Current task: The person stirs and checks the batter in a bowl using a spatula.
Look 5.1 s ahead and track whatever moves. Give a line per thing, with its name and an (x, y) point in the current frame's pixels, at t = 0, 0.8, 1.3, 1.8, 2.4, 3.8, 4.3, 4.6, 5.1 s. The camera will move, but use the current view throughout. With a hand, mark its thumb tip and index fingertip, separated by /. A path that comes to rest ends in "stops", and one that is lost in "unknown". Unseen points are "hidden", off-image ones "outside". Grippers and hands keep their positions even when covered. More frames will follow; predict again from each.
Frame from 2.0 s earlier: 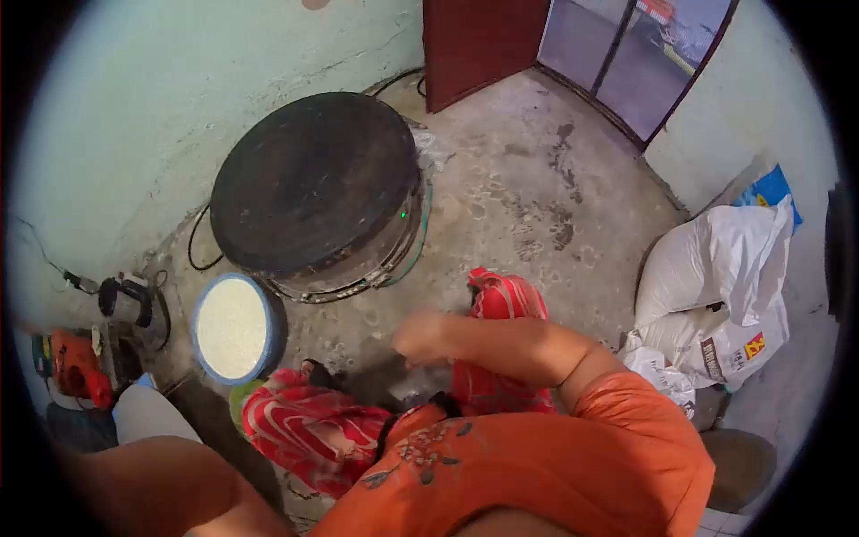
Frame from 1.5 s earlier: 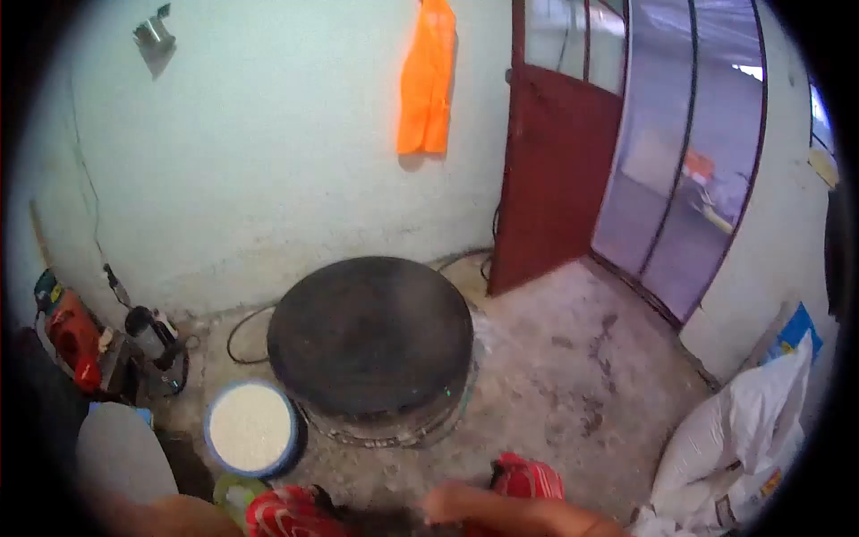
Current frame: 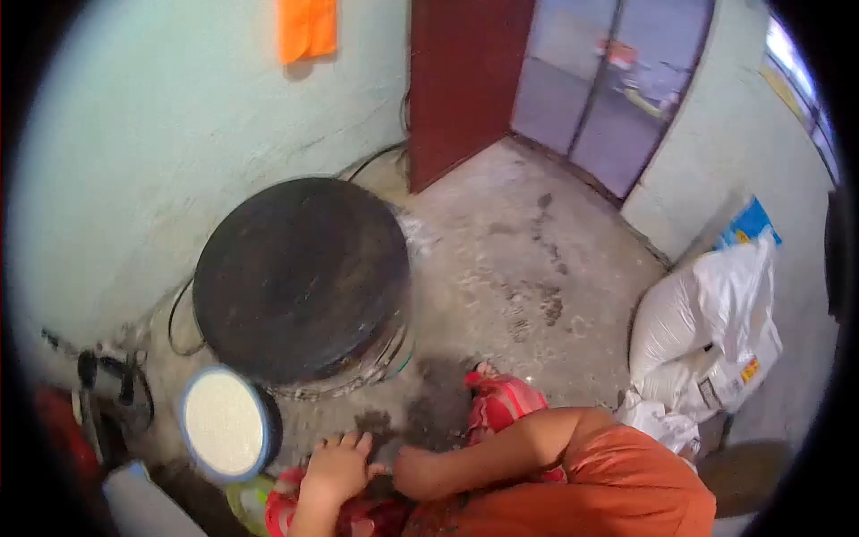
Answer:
green silicone spatula: hidden (261, 507) (261, 507) (261, 507) (248, 508) (274, 512) (220, 492) (211, 475) (211, 470)
left hand: (379, 467)/(366, 437) (369, 470)/(368, 447) (378, 471)/(371, 453) (380, 470)/(373, 455) (264, 503)/(250, 500) (294, 527)/(295, 523) (248, 507)/(251, 506) (231, 481)/(233, 483) (228, 477)/(229, 477)
right hand: (421, 491)/(420, 485) (412, 485)/(404, 478) (412, 481)/(402, 476) (417, 488)/(399, 478) (422, 484)/(399, 475) (400, 479)/(383, 470) (396, 476)/(379, 471) (405, 481)/(382, 468) (398, 482)/(373, 469)

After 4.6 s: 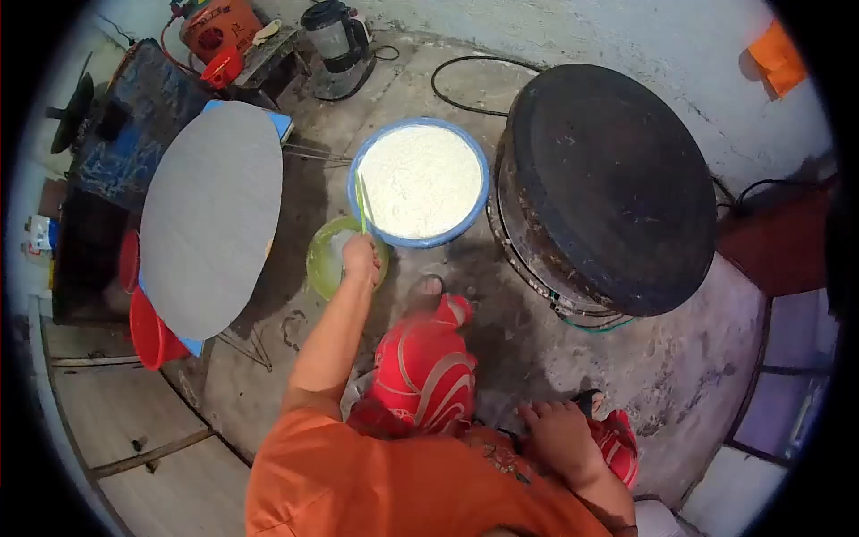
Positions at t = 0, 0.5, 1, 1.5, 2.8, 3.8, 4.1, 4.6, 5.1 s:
green silicone spatula: (362, 212) (363, 205) (365, 191) (373, 172) (402, 154) (363, 287) (344, 261) (397, 208) (404, 199)
left hand: (368, 233)/(369, 237) (366, 223)/(369, 225) (368, 219)/(365, 219) (362, 199)/(366, 200) (390, 198)/(396, 200) (362, 307)/(368, 308) (350, 299)/(350, 299) (376, 240)/(375, 236) (393, 234)/(401, 236)

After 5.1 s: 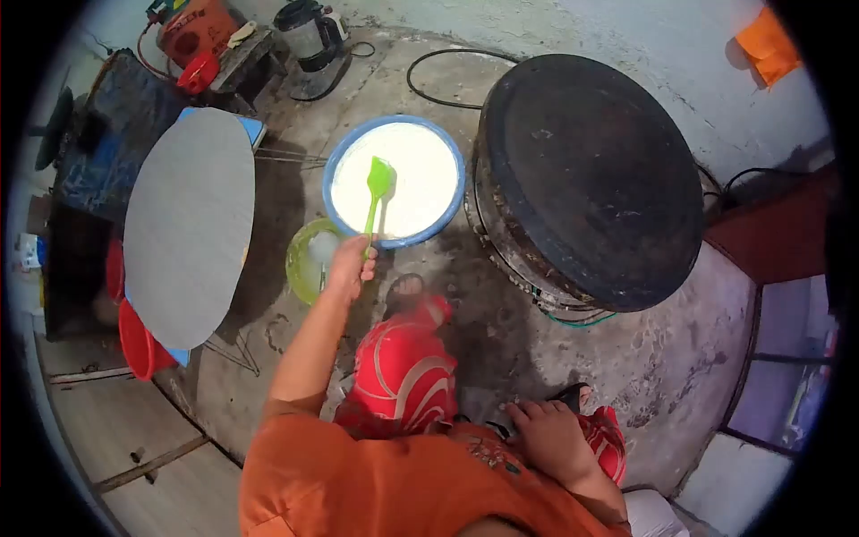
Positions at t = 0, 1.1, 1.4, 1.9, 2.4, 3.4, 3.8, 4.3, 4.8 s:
green silicone spatula: (374, 201) (426, 219) (430, 206) (432, 173) (413, 153) (402, 155) (373, 202) (335, 281) (328, 274)
left hand: (365, 237)/(374, 239) (404, 240)/(401, 244) (411, 224)/(408, 229) (422, 192)/(419, 198) (409, 171)/(416, 176) (407, 172)/(409, 172) (355, 238)/(371, 250) (334, 307)/(338, 313) (330, 308)/(329, 310)

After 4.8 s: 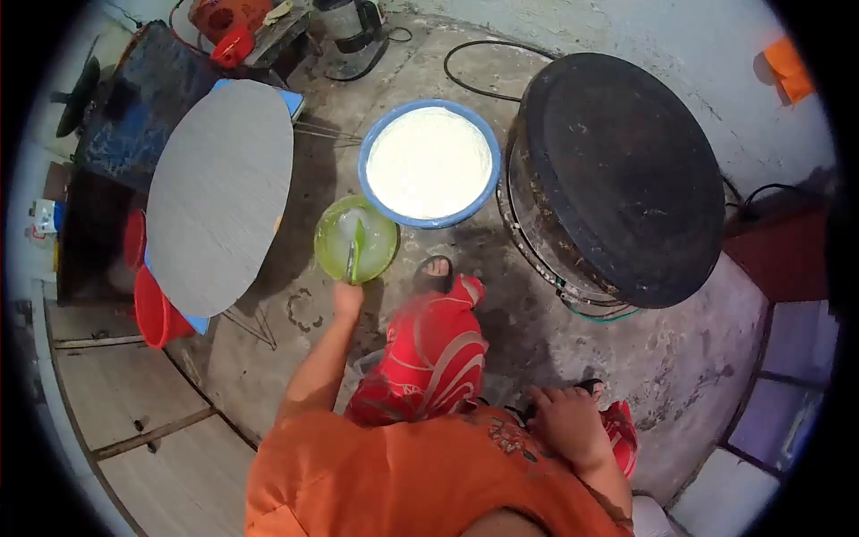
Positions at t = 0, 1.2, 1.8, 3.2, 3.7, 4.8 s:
green silicone spatula: (358, 250) (376, 165) (386, 185) (378, 206) (474, 178) (411, 210)
left hand: (357, 284)/(356, 286) (370, 182)/(364, 185) (384, 230)/(376, 223) (368, 244)/(363, 246) (459, 197)/(455, 203) (378, 209)/(378, 208)
right hand: (536, 422)/(539, 392) (544, 424)/(552, 392) (543, 430)/(553, 400) (537, 421)/(543, 390) (539, 413)/(543, 384) (535, 402)/(538, 376)

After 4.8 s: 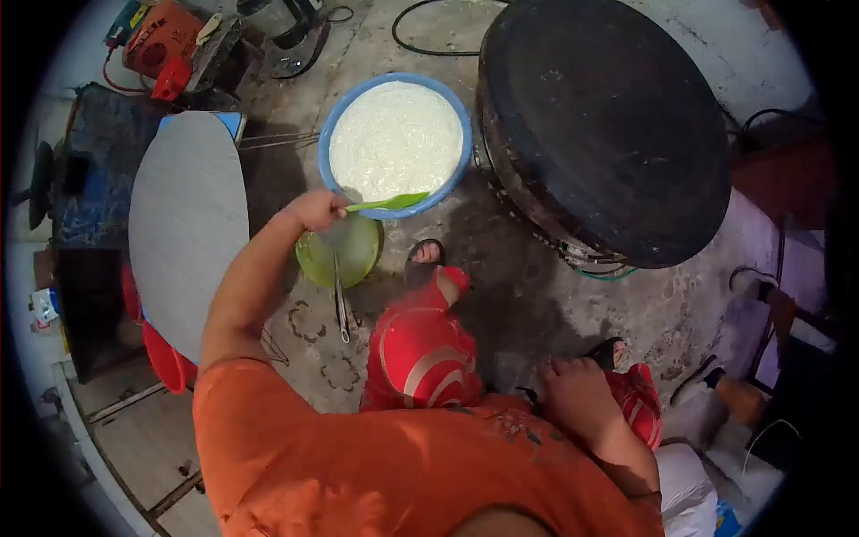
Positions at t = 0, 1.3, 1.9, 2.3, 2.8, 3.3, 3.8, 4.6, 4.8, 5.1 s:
green silicone spatula: (380, 204) (365, 157) (356, 165) (354, 181) (351, 182) (351, 204) (331, 232) (345, 271) stops
left hand: (344, 213)/(344, 210) (341, 179)/(335, 185) (321, 192)/(317, 191) (344, 219)/(348, 210) (347, 221)/(346, 207) (365, 232)/(364, 229) (356, 270)/(361, 270) (372, 294)/(366, 282) (370, 291)/(365, 278) (399, 316)/(391, 289)
right hand: (546, 397)/(547, 368) (551, 398)/(556, 362) (556, 398)/(561, 362) (558, 400)/(560, 364) (559, 408)/(561, 374) (556, 417)/(561, 380) (555, 417)/(555, 385) (546, 423)/(549, 390) (545, 431)/(549, 399) (551, 427)/(556, 399)

